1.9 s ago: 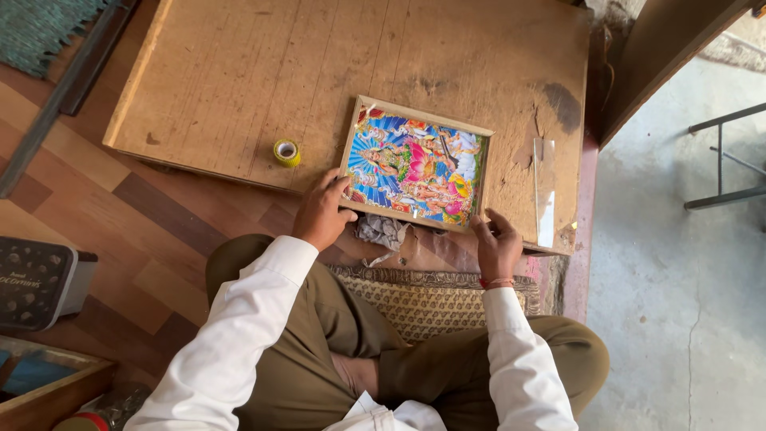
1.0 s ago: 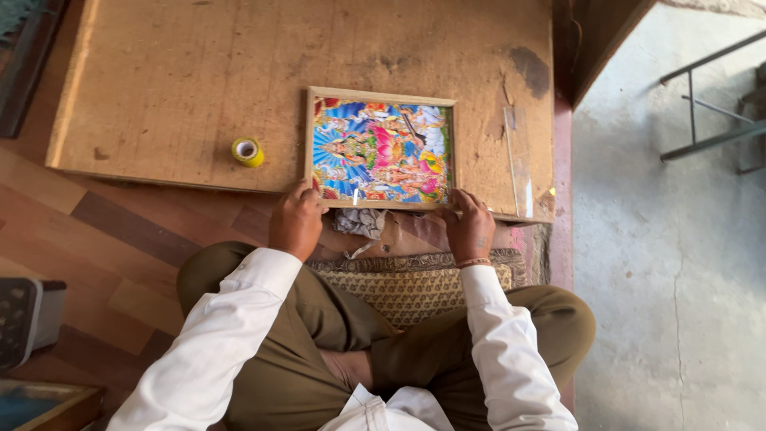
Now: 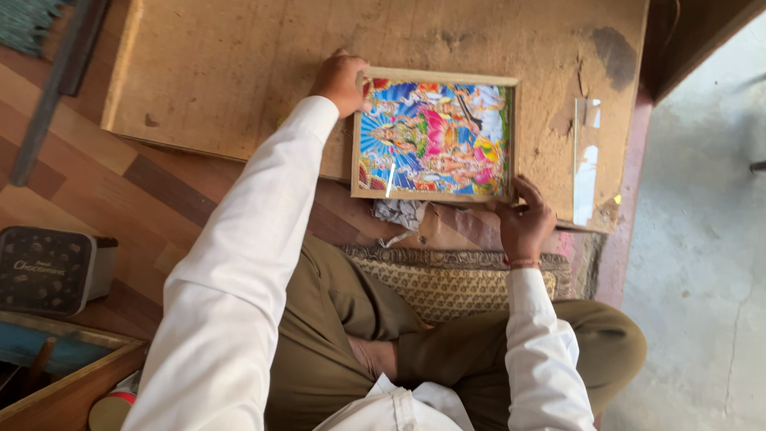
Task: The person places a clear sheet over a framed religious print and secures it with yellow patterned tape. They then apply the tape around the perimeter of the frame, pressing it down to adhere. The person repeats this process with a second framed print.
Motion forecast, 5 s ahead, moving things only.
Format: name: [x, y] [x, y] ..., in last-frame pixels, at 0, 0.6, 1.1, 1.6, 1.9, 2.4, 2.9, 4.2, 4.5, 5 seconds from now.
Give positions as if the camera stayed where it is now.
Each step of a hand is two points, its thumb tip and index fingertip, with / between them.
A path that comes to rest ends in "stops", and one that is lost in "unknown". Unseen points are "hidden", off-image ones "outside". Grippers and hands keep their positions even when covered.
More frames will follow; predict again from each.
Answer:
crumpled grey-white rag: [399, 214] [410, 204] [434, 144] [369, 104] [485, 99] [361, 169] [484, 145] [353, 222] [367, 216] [380, 231]
left hand: [374, 110]/[370, 64] [356, 134]/[371, 70] [365, 132]/[379, 67] [357, 124]/[373, 76] [363, 138]/[373, 72] [358, 137]/[368, 74] [357, 150]/[366, 70] [353, 148]/[363, 66] [353, 132]/[361, 68] [359, 190]/[359, 165]
right hand: [492, 202]/[513, 178] [379, 225]/[388, 190] [440, 148]/[445, 136] [382, 120]/[377, 94] [472, 108]/[488, 96] [361, 197]/[363, 155] [449, 206]/[475, 161] [358, 255]/[341, 236] [369, 238]/[369, 222] [486, 202]/[500, 177]

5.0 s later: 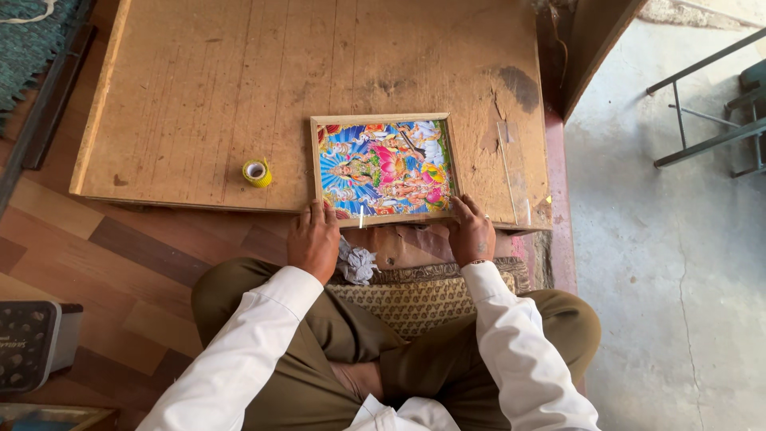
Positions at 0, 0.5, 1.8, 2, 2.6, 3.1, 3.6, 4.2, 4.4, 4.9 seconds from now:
crumpled grey-white rag: [357, 263] [357, 263] [357, 263] [357, 263] [357, 263] [346, 258] [425, 147] [401, 118] [436, 113] [329, 199]
left hand: [330, 226]/[327, 203] [324, 115]/[304, 106] [333, 225]/[327, 192] [331, 223]/[322, 190] [335, 222]/[328, 202] [331, 206]/[320, 183] [329, 175]/[323, 111] [325, 182]/[322, 123] stops
right hand: [448, 221]/[455, 198] [479, 126]/[490, 108] [449, 219]/[459, 199] [448, 219]/[460, 199] [449, 216]/[461, 200] [352, 276]/[364, 244] [433, 163]/[437, 139] [409, 147]/[406, 133] [432, 130]/[438, 111] [346, 226]/[336, 198]

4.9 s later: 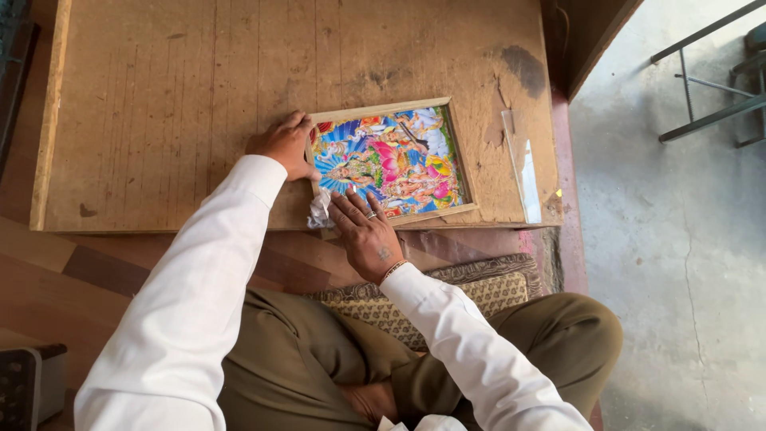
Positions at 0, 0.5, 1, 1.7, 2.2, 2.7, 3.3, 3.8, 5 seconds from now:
crumpled grey-white rag: [323, 210] [361, 185] [434, 109] [313, 274] [337, 283] stops
left hand: [314, 186]/[307, 119] [308, 189]/[304, 118] [315, 196]/[307, 117] [310, 183]/[303, 112] [335, 240]/[318, 202] [334, 232]/[315, 201] [331, 228]/[322, 207] [336, 232]/[316, 204] [325, 227]/[318, 215]
right hand: [343, 235]/[330, 205] [381, 209]/[368, 182] [433, 133]/[433, 114] [332, 289]/[322, 274] [368, 222]/[364, 228] [391, 249]/[388, 249] [370, 220]/[365, 222] [454, 229]/[472, 207] [462, 207]/[466, 198]

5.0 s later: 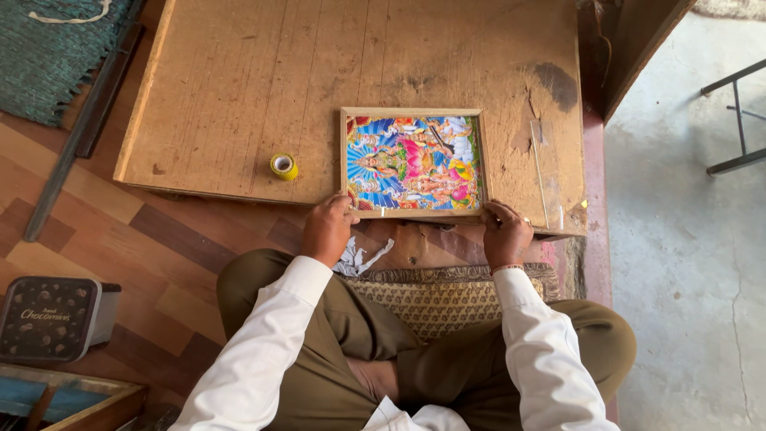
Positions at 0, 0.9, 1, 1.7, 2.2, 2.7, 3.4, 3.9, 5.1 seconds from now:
left hand: [352, 215]/[347, 202] [357, 217]/[344, 188] [359, 217]/[341, 183] [363, 215]/[346, 190] [345, 209]/[326, 206] [355, 234]/[347, 204] [365, 217]/[336, 176] [365, 228]/[356, 187] [360, 212]/[347, 177]
right hand: [485, 212]/[489, 204] [482, 216]/[492, 201] [484, 215]/[493, 200] [483, 208]/[496, 197] [505, 213]/[507, 193] [511, 224]/[464, 220] [445, 192]/[443, 178] [470, 225]/[470, 222] [485, 215]/[494, 205]

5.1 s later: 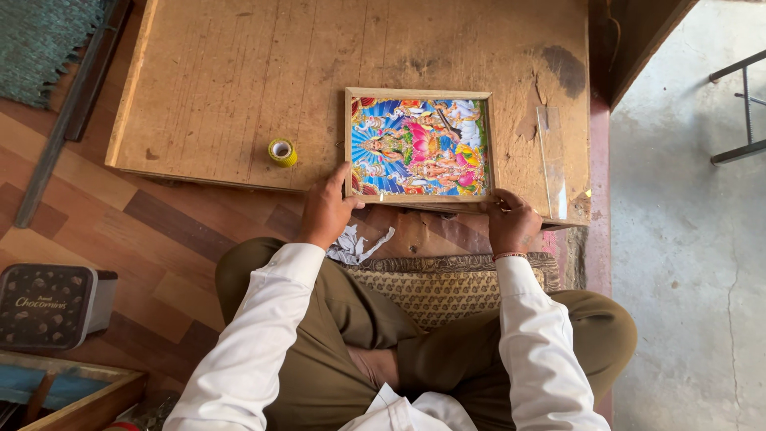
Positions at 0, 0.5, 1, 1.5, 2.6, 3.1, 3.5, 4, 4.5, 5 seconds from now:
yellow patterned tape roll: [283, 152] [283, 152] [283, 152] [283, 152] [293, 149] [415, 249] [409, 251] [334, 227] [334, 222] [334, 220]
left hand: [359, 200]/[346, 163] [355, 198]/[350, 168] [355, 197]/[350, 171] [348, 175]/[341, 157] [303, 157]/[298, 148] [415, 264]/[410, 252] [422, 265]/[406, 254] [352, 230]/[326, 230] [348, 215]/[341, 212] [348, 214]/[342, 213]
right hand: [486, 204]/[496, 194] [492, 200]/[497, 191] [491, 202]/[497, 191] [495, 198]/[506, 186] [458, 239]/[460, 228] [428, 253]/[424, 241] [421, 250]/[421, 248] [500, 203]/[502, 208] stops

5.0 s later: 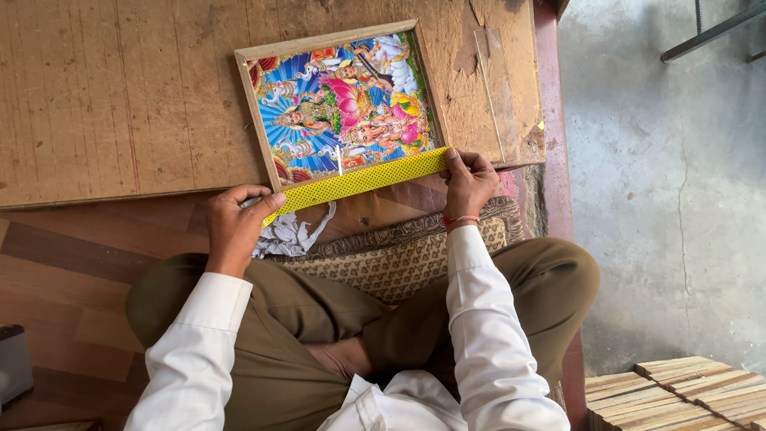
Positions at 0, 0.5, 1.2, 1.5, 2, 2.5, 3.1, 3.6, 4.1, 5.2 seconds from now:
yellow patterned tape roll: [260, 210] [263, 208] [263, 204] [264, 204] [263, 203] [264, 202] [264, 203] [276, 203] hidden hidden
left hand: [278, 197]/[272, 196] [284, 198]/[273, 191] [282, 190]/[276, 190] [283, 190]/[276, 191] [281, 187]/[275, 190] [283, 183]/[275, 184] [285, 184]/[278, 185] [276, 181]/[274, 178] [314, 186]/[292, 171] [347, 184]/[302, 155]
right hand: [453, 149]/[452, 154] [455, 144]/[456, 153] [453, 144]/[457, 152] [452, 142]/[457, 151] [449, 144]/[454, 141] [458, 139]/[457, 131] [311, 228]/[320, 166] [424, 149]/[437, 138] [424, 148]/[438, 128] [404, 170]/[433, 127]

